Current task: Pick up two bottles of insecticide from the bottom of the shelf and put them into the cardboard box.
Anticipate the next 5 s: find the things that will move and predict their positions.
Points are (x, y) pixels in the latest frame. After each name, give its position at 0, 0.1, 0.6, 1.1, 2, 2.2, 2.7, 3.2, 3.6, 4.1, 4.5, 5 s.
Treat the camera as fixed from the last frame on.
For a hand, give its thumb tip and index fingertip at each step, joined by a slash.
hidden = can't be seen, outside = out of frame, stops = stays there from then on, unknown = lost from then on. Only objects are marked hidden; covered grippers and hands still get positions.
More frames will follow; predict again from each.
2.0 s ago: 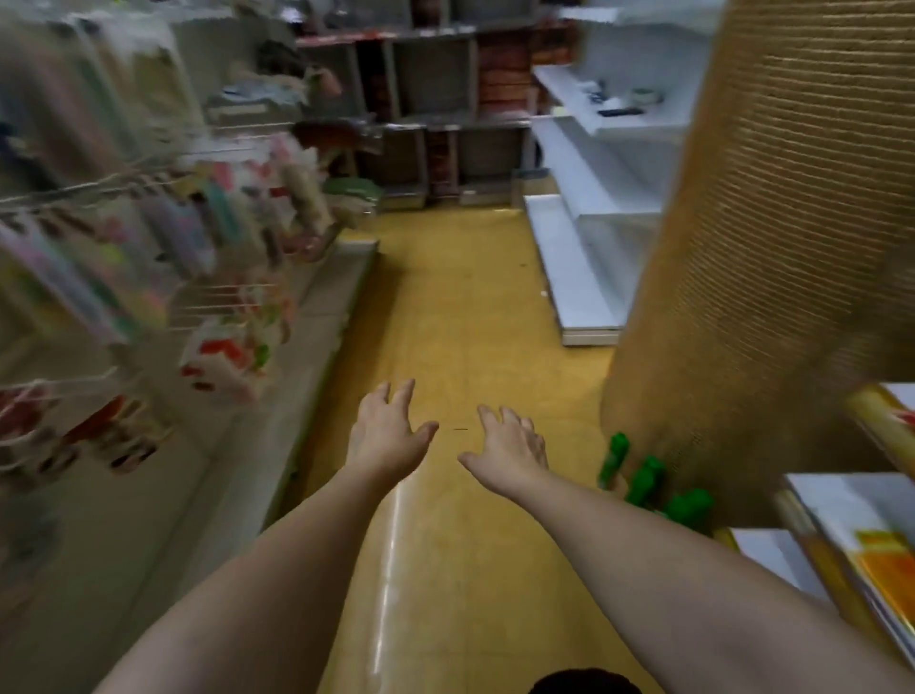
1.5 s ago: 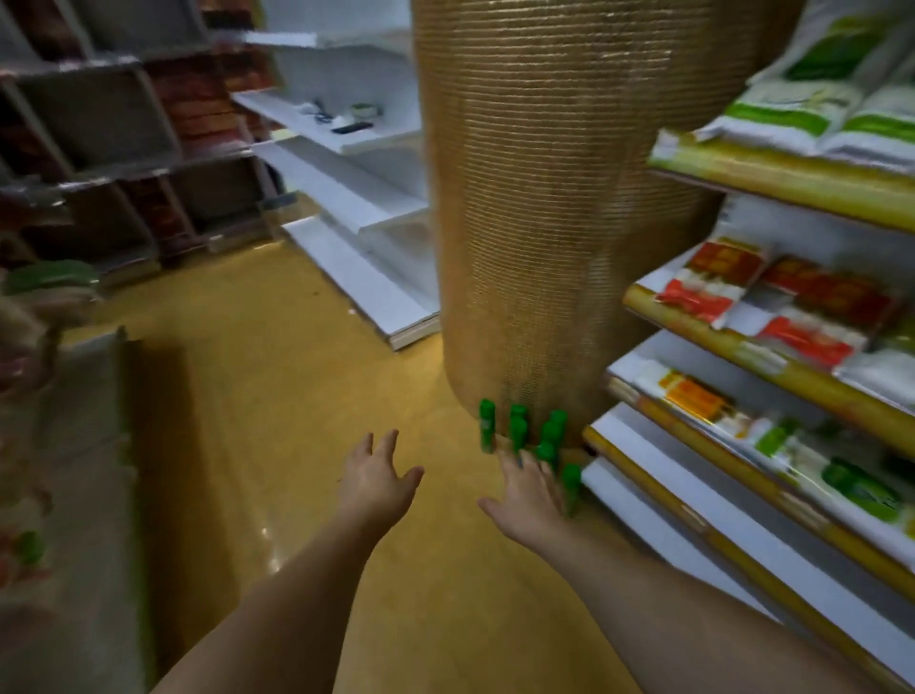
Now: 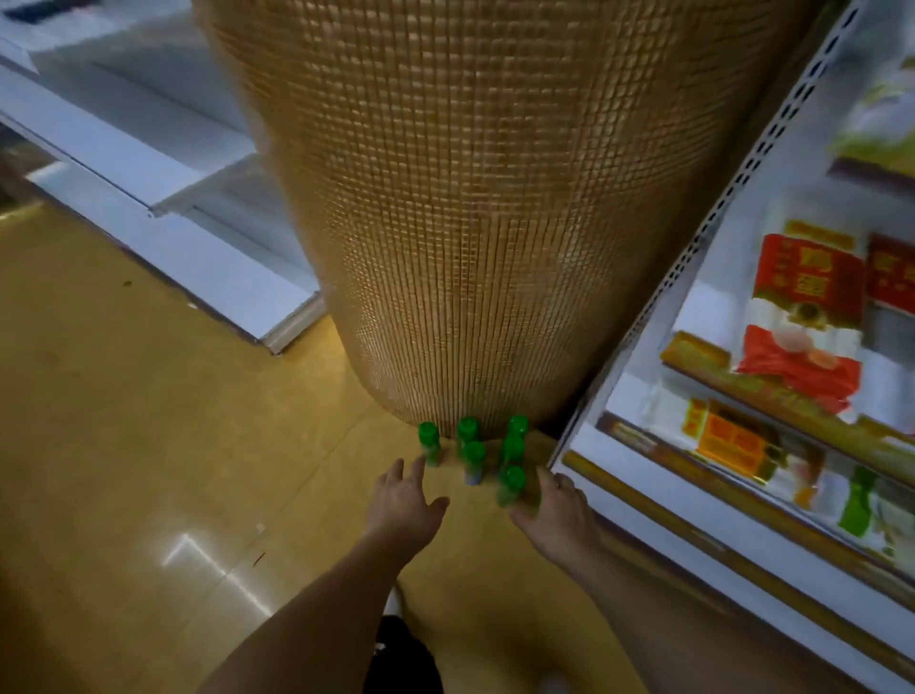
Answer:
green spray can with pink label: (430, 442) (430, 442) (430, 442) (430, 442) (405, 447) (398, 429) (405, 339) hidden hidden hidden hidden hidden
green spray can with blue label: (475, 461) (475, 461) (475, 461) (475, 461) (467, 458) (464, 442) (539, 418) hidden hidden hidden hidden hidden
left hand: (446, 491)/(416, 449) (430, 475)/(402, 441) (414, 464)/(387, 445) (444, 452)/(409, 430) (427, 449)/(405, 431) (415, 434)/(393, 412) (427, 282)/(409, 255) unknown
right hand: (508, 503)/(537, 464) (491, 492)/(524, 457) (456, 464)/(492, 455) (457, 466)/(489, 458) (445, 463)/(473, 459) (436, 448)/(468, 443) (528, 344)/(612, 357) unknown

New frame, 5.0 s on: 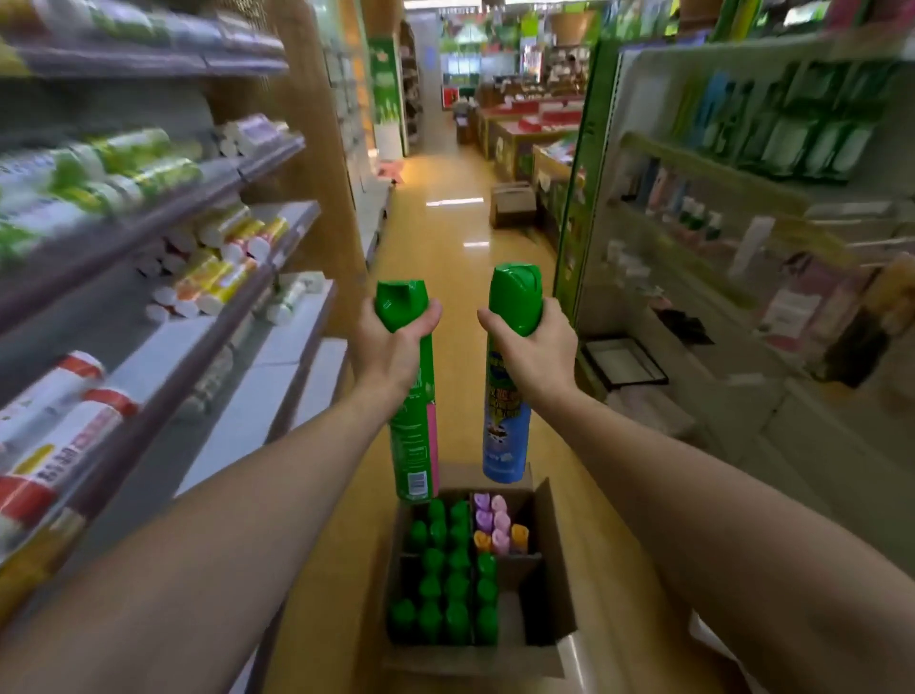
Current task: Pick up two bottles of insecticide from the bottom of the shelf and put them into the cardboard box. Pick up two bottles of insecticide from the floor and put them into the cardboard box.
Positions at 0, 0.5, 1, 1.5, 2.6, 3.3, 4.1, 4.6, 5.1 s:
green spray can with pink label: (409, 393) (410, 407) (399, 402) (432, 432) (427, 460) (425, 503) (426, 505) (429, 505) (424, 496)
green spray can with blue label: (509, 375) (506, 423) (503, 482) (518, 546) (525, 573) (515, 579) (506, 564) stops
left hand: (439, 299)/(409, 295) (435, 364)/(409, 361) (418, 408)/(399, 397) (441, 446)/(430, 432) (431, 470)/(421, 455) (424, 518)/(420, 501) (426, 519)/(420, 509) (429, 522)/(424, 496) (434, 513)/(429, 490)
right hand: (479, 307)/(511, 312) (488, 415)/(516, 383) (499, 483)/(521, 464) (513, 547)/(537, 540) (522, 573)/(543, 562) (510, 581)/(529, 571) (498, 568)/(509, 551) (495, 569)/(515, 545) (488, 553)/(508, 533)

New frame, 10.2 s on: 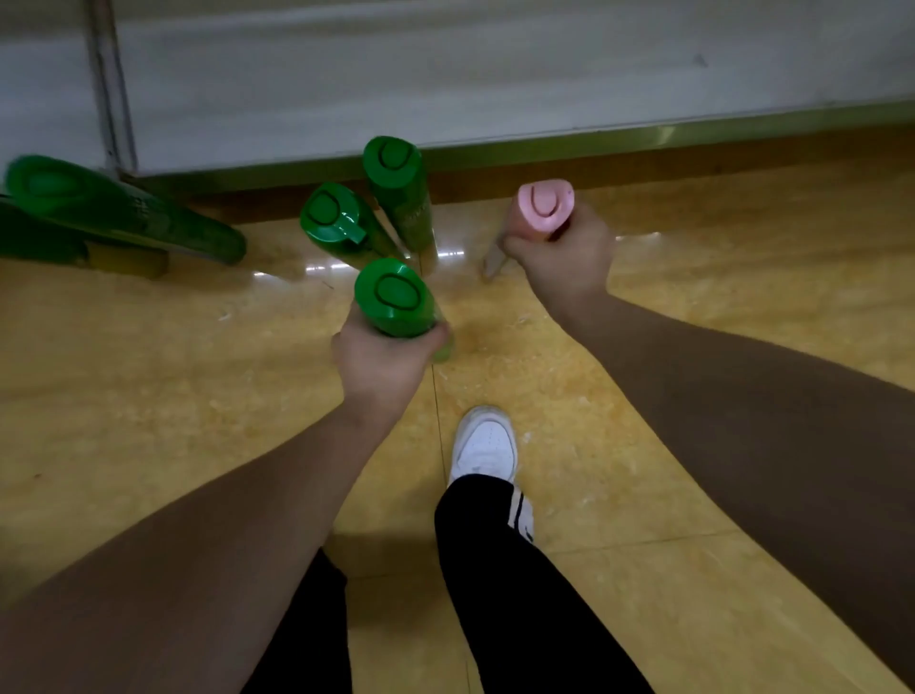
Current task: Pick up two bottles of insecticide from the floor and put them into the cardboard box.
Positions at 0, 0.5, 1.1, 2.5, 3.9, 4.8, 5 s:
green spray can: (400, 305) (140, 440) hidden hidden outside outside outside
pink-capped spray can: (529, 223) (460, 333) hidden hidden outside outside outside
left hand: (445, 326)/(403, 301) (205, 498)/(30, 402) unknown
right hand: (501, 241)/(531, 210) (405, 380)/(474, 295) unknown

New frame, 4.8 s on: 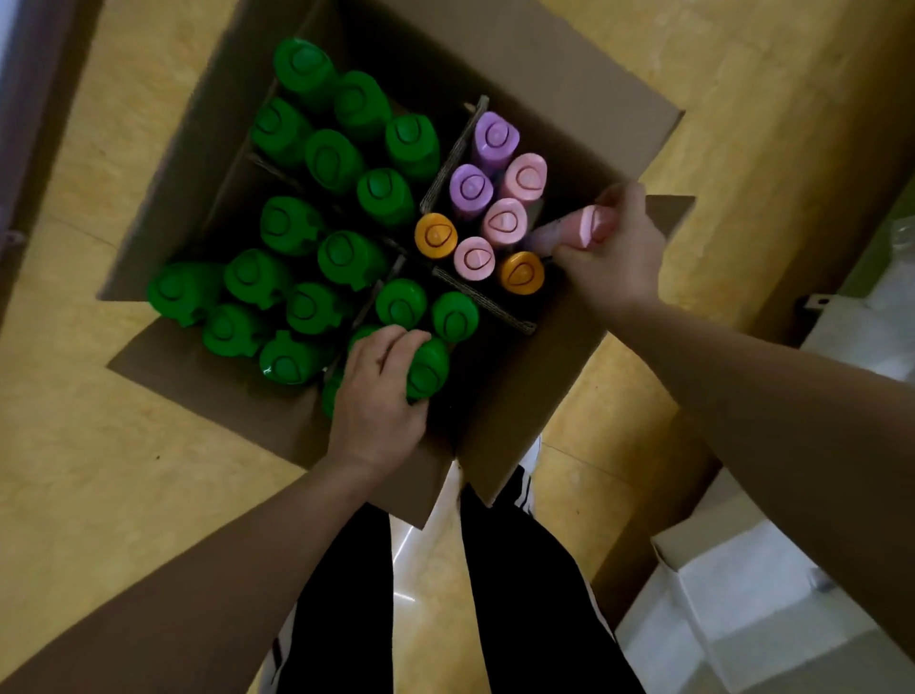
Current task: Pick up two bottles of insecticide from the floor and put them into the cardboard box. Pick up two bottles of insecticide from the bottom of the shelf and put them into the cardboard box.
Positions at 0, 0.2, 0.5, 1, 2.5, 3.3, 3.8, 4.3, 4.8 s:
pink-capped spray can: (572, 230) (558, 228) (546, 233) (541, 234) hidden hidden hidden hidden hidden
left hand: (422, 398)/(416, 337) (404, 390)/(418, 334) (401, 386)/(421, 340) (421, 404)/(412, 350) unknown
right hand: (554, 246)/(597, 198) (540, 237)/(581, 202) (516, 246)/(551, 216) (513, 261)/(571, 221) unknown

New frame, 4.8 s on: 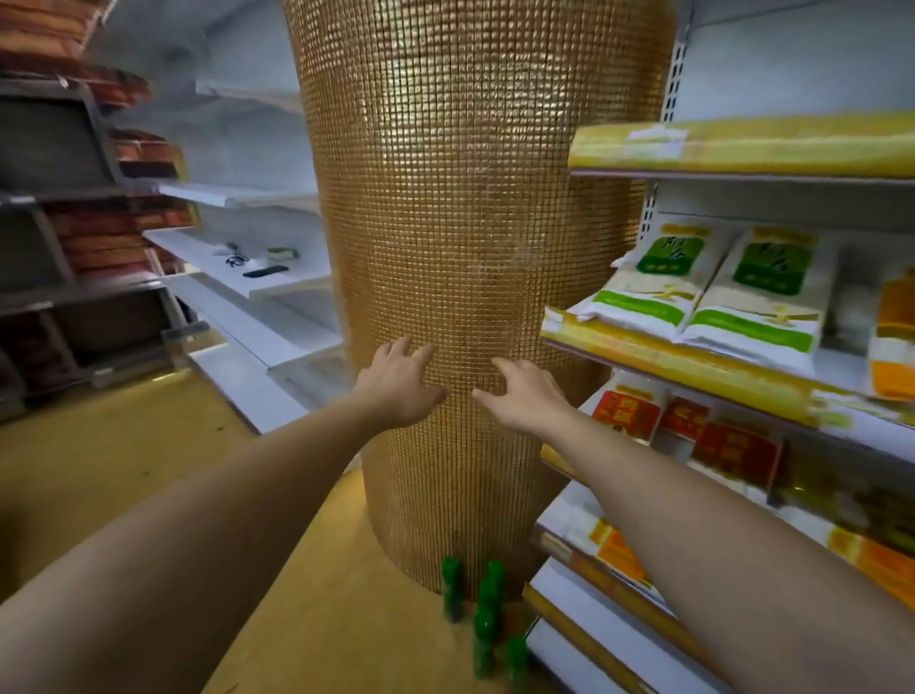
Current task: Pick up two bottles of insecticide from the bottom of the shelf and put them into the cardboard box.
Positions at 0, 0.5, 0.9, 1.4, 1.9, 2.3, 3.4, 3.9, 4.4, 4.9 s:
green spray can with pink label: (485, 643) (485, 643) (485, 643) (485, 643) (485, 643) (488, 637) (463, 415) (687, 386) hidden hidden
green spray can with pink label: (516, 662) (516, 662) (516, 662) (516, 662) (516, 662) (517, 658) (524, 487) outside hidden hidden
left hand: (450, 383)/(429, 338) (428, 395)/(420, 365) (425, 440)/(425, 419) (445, 559)/(438, 547) (471, 643)/(462, 610) (489, 647)/(482, 622) (474, 413)/(478, 400) (776, 311)/(777, 277) unknown
right hand: (471, 387)/(496, 358) (447, 407)/(466, 389) (439, 449)/(461, 443) (482, 578)/(505, 580) (503, 676)/(538, 675) (493, 656)/(520, 668) (509, 468)/(538, 473) outside unknown

